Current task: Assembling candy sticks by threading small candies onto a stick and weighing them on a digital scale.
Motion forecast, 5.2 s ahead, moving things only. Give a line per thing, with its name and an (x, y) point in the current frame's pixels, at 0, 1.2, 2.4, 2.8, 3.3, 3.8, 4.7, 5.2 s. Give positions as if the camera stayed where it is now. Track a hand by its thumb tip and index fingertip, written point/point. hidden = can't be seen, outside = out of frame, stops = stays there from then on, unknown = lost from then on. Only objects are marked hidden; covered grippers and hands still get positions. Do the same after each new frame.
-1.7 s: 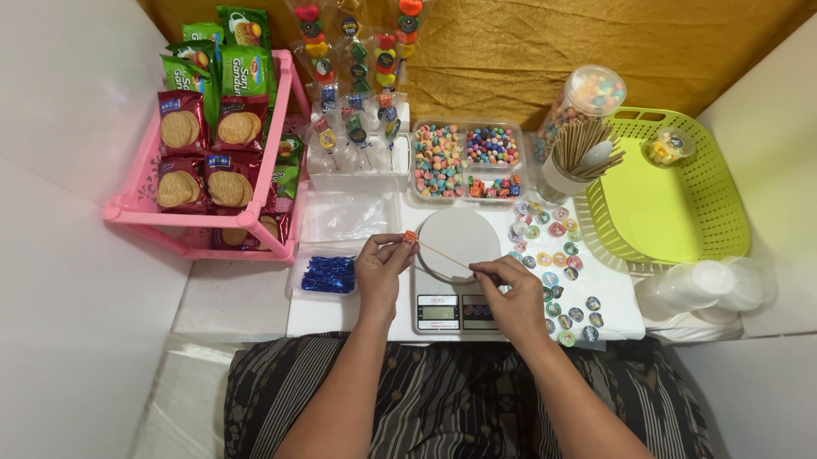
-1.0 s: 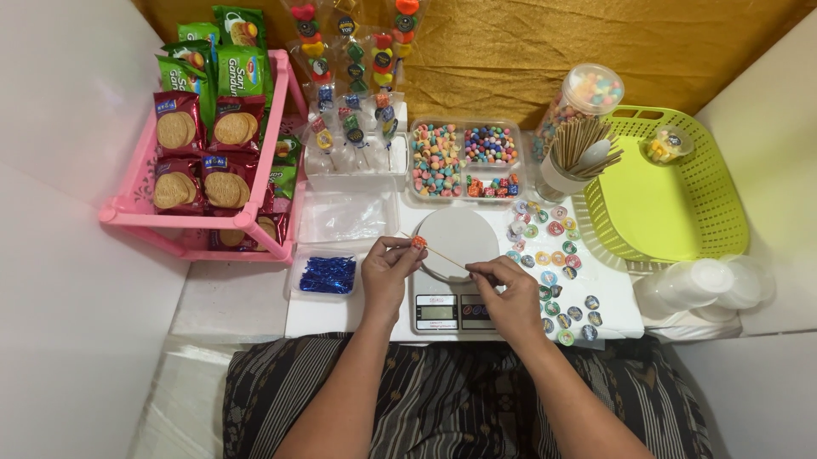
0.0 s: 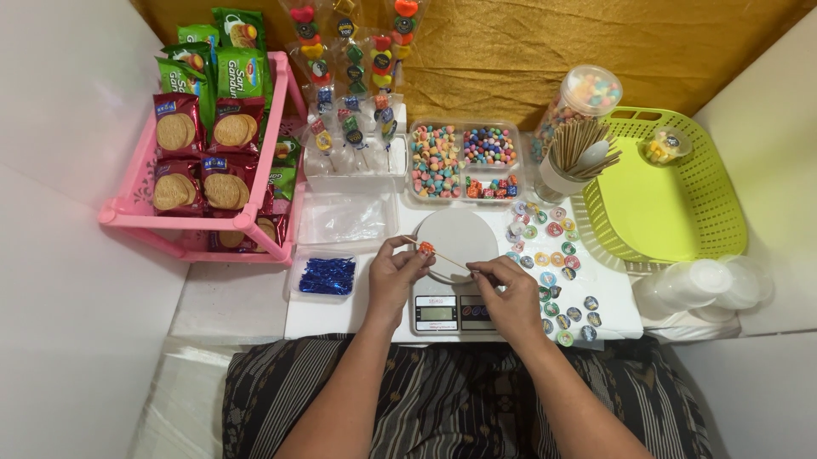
thin wooden skewer: (442, 256) (455, 250) (460, 255) (460, 256) (453, 252) stops
orange dice-shaped candy: (426, 249) (444, 240) hidden hidden (440, 242) (439, 247) stops
green dice-shaped candy: hidden hidden hidden (483, 198) (440, 218) (412, 240) (416, 239) (425, 243)
left hand: (426, 253)/(415, 241) (413, 241)/(405, 227) (480, 208)/(489, 200) (480, 209)/(485, 201) (443, 228)/(445, 209) (409, 247)/(402, 228) (413, 245)/(409, 234) (425, 248)/(411, 230)

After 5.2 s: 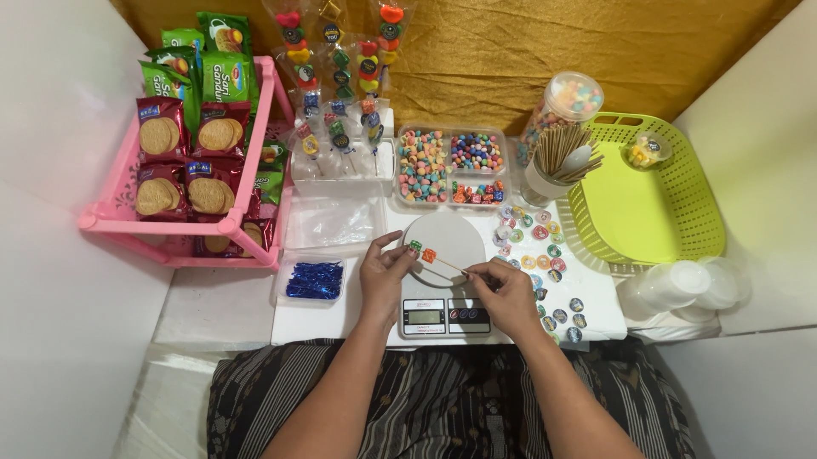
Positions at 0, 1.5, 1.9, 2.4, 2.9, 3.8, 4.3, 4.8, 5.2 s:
thin wooden skewer: (442, 261) (477, 258) (478, 256) (475, 258) (473, 260) (471, 248) stops
orange dice-shaped candy: (429, 255) (467, 253) (466, 253) (464, 255) (462, 255) (461, 242) (458, 250) stops
green dice-shaped candy: (415, 247) (458, 249) (455, 249) (453, 250) (451, 250) (450, 236) (447, 244) stops
left hand: (415, 252)/(401, 235) (458, 198)/(463, 200) (459, 197)/(463, 201) (463, 196)/(477, 194) (470, 204)/(480, 201) (421, 240)/(419, 225) (424, 244)/(422, 231) stops
right hand: (470, 280)/(466, 275) (510, 276)/(507, 272) (510, 278)/(505, 273) (509, 275)/(504, 271) (508, 276)/(503, 272) (506, 268)/(499, 262) stops

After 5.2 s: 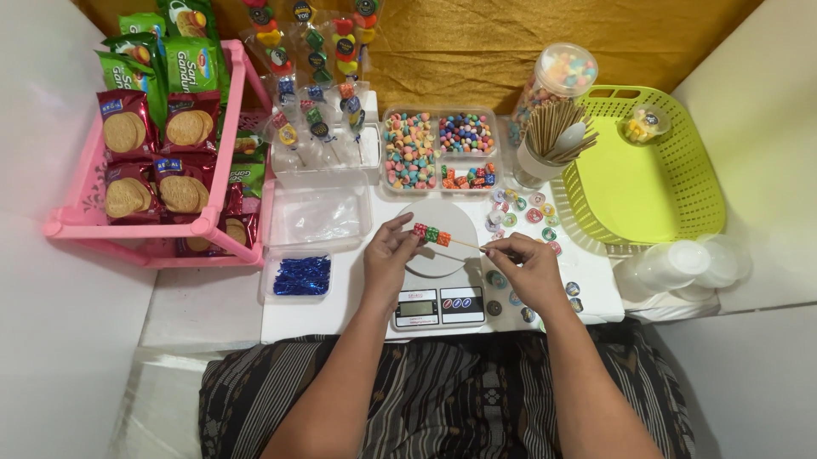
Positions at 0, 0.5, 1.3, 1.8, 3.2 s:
left hand: (414, 236)/(411, 218) (418, 233)/(421, 228) stops

